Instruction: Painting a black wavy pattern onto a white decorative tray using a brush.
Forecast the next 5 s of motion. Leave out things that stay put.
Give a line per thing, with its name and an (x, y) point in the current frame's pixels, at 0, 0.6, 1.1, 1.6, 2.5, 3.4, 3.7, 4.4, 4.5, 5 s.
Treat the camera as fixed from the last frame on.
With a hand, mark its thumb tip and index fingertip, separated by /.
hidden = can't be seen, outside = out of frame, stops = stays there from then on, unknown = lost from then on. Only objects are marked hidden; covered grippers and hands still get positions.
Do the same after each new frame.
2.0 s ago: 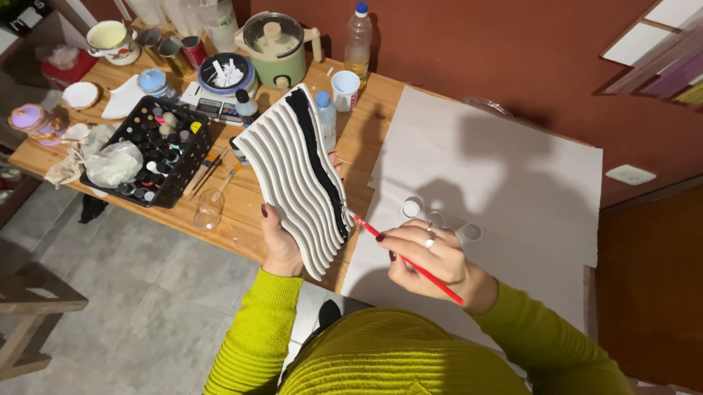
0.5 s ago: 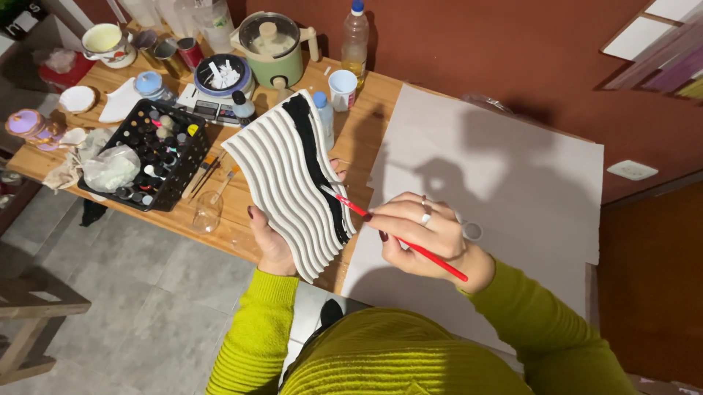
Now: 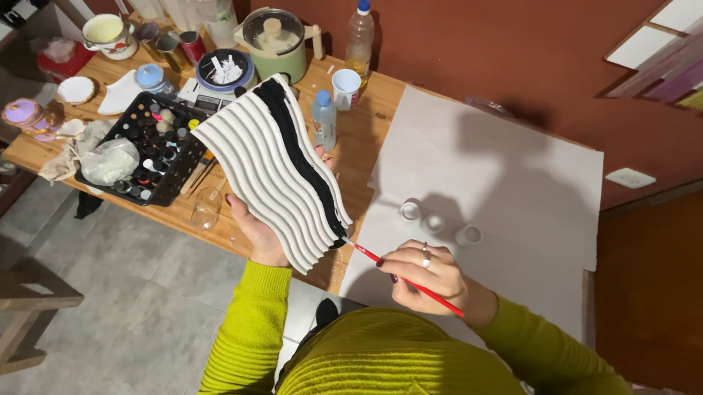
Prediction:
white wavy ridged tray: (275, 171) (277, 169) (271, 169) (269, 171) (286, 207) stops
red paintbrush: (402, 278) (396, 279) (400, 280) (404, 285) (404, 220) (399, 229) (397, 229) (396, 239) (390, 231) (386, 234)
left hand: (223, 193)/(295, 139) (234, 189)/(293, 139) (225, 185)/(287, 136) (219, 189)/(282, 137) (226, 224)/(318, 176) (239, 233)/(318, 173) (240, 233)/(314, 169) (241, 234)/(319, 174) stops
right hand: (397, 271)/(386, 264) (393, 275)/(382, 264) (399, 278)/(386, 270) (402, 280)/(391, 274) (402, 212)/(382, 195) (400, 217)/(379, 196) (398, 216)/(381, 194) (394, 226)/(375, 206) (393, 222)/(372, 196) (386, 225)/(368, 205)

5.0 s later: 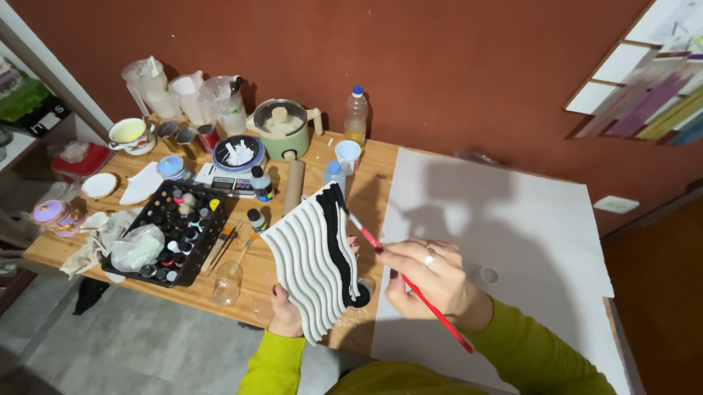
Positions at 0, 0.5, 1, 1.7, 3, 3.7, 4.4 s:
red paintbrush: (404, 278) (412, 285) (410, 280) (406, 286) (413, 294) stops
left hand: (275, 286)/(335, 233) (276, 288)/(331, 232) (275, 286)/(330, 234) (261, 276)/(326, 231) (263, 281)/(324, 234) (262, 278)/(322, 231) (262, 280)/(305, 239)

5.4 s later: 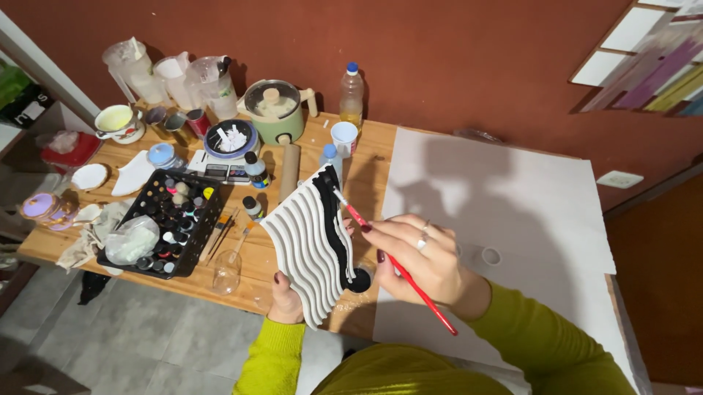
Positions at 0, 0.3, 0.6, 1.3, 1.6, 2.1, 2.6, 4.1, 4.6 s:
white wavy ridged tray: (310, 245) (304, 243) (299, 240) (302, 244) (296, 245) (297, 245) (301, 242) (337, 242) (340, 245)
red paintbrush: (392, 259) (404, 284) (410, 295) (396, 262) (408, 307) (403, 288) (409, 289) (454, 298) (445, 298)
left hand: (278, 276)/(318, 233) (271, 270)/(320, 217) (261, 267)/(324, 214) (267, 276)/(317, 228) (258, 273)/(322, 215) (255, 274)/(323, 215) (264, 271)/(326, 214) (297, 264)/(357, 213) (305, 266)/(357, 216)
right hand: (387, 247)/(373, 231) (399, 275)/(380, 260) (402, 286)/(384, 269) (390, 249)/(372, 232) (400, 296)/(379, 282) (398, 279)/(377, 263) (408, 281)/(387, 264) (442, 289)/(429, 272) (438, 291)/(423, 275)

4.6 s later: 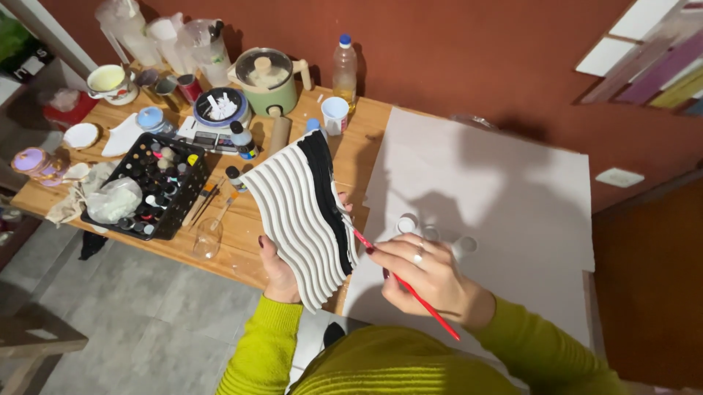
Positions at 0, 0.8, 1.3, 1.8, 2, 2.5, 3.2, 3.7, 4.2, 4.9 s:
white wavy ridged tray: (301, 219) (303, 223) (305, 222) (303, 223) (302, 224) (300, 222) (301, 224) (295, 227) (216, 245) (274, 220)
red paintbrush: (398, 278) (420, 267) (418, 259) (420, 259) (420, 263) (417, 261) (406, 285) (402, 275) (354, 241) (429, 219)
left hand: (258, 237)/(324, 193) (259, 240)/(325, 191) (263, 240)/(326, 192) (260, 241)/(323, 192) (258, 242)/(325, 192) (256, 242)/(323, 192) (255, 242)/(322, 191) (247, 247)/(314, 193) (161, 266)/(217, 211) (224, 226)/(285, 188)
right hand: (393, 271)/(377, 254) (411, 254)/(392, 244) (408, 248)/(390, 240) (411, 248)/(394, 239) (411, 251)/(393, 242) (409, 251)/(394, 243) (400, 275)/(385, 262) (394, 266)/(380, 252) (348, 245)/(341, 242) (421, 223)/(413, 213)

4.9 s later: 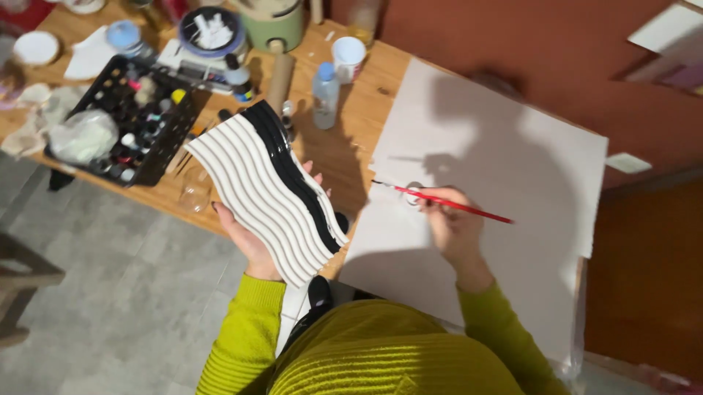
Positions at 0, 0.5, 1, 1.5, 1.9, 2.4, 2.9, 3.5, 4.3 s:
white wavy ridged tray: (269, 193) (391, 167) (429, 169) (424, 169) (432, 180) (406, 173) (420, 177) (416, 181) (421, 175)
red paintbrush: (442, 202) (515, 266) (547, 267) (554, 261) (550, 239) (556, 267) (547, 278) (545, 283) (540, 291)
left hand: (210, 199)/(283, 155) (337, 158)/(407, 125) (386, 165)/(457, 136) (382, 174)/(434, 142) (392, 184)/(457, 148) (363, 169)/(402, 143) (376, 171)/(443, 139) (367, 176)/(433, 133) (370, 171)/(437, 132)
right hand: (432, 204)/(425, 194) (510, 254)/(508, 247) (537, 253)/(536, 243) (543, 245)/(539, 230) (545, 233)/(545, 216) (547, 249)/(540, 235) (538, 261)/(532, 247) (533, 272)/(529, 260) (530, 274)/(523, 261)

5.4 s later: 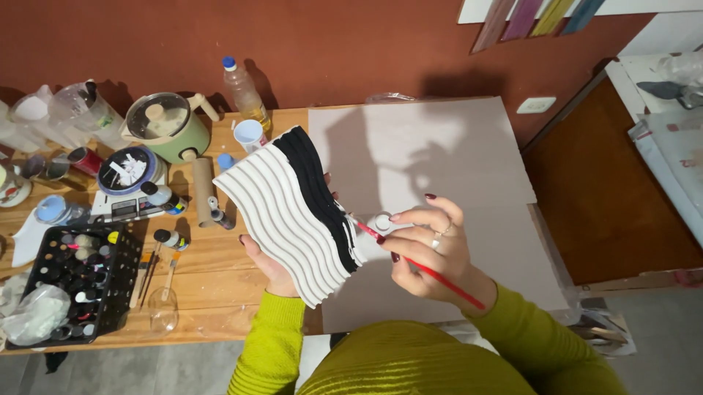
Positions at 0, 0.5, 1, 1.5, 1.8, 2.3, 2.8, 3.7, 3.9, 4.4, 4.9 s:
white wavy ridged tray: (288, 213) (284, 212) (284, 215) (283, 212) (277, 207) (281, 207) (278, 207) (275, 209) stops
red paintbrush: (413, 262) (418, 285) (419, 286) (422, 288) (415, 288) (407, 296) (399, 300) (410, 303) (420, 291) (421, 276) (420, 279)
left hand: (237, 233)/(294, 172) (232, 231)/(295, 170) (233, 234)/(295, 171) (230, 229)/(283, 169) (226, 222)/(288, 166) (235, 222)/(275, 179) (240, 212)/(275, 179) (232, 210)/(268, 177) (231, 212)/(266, 178) (223, 217)/(262, 174) (223, 219)/(263, 175)
right hand: (401, 251)/(388, 245) (406, 271)/(397, 266) (410, 280)/(400, 272) (412, 278)/(399, 271) (407, 282)/(397, 277) (403, 288)/(389, 284) (396, 293)/(383, 288) (407, 295)/(393, 291) (416, 289)/(401, 283) (414, 279)/(402, 274) (412, 275)/(400, 271)

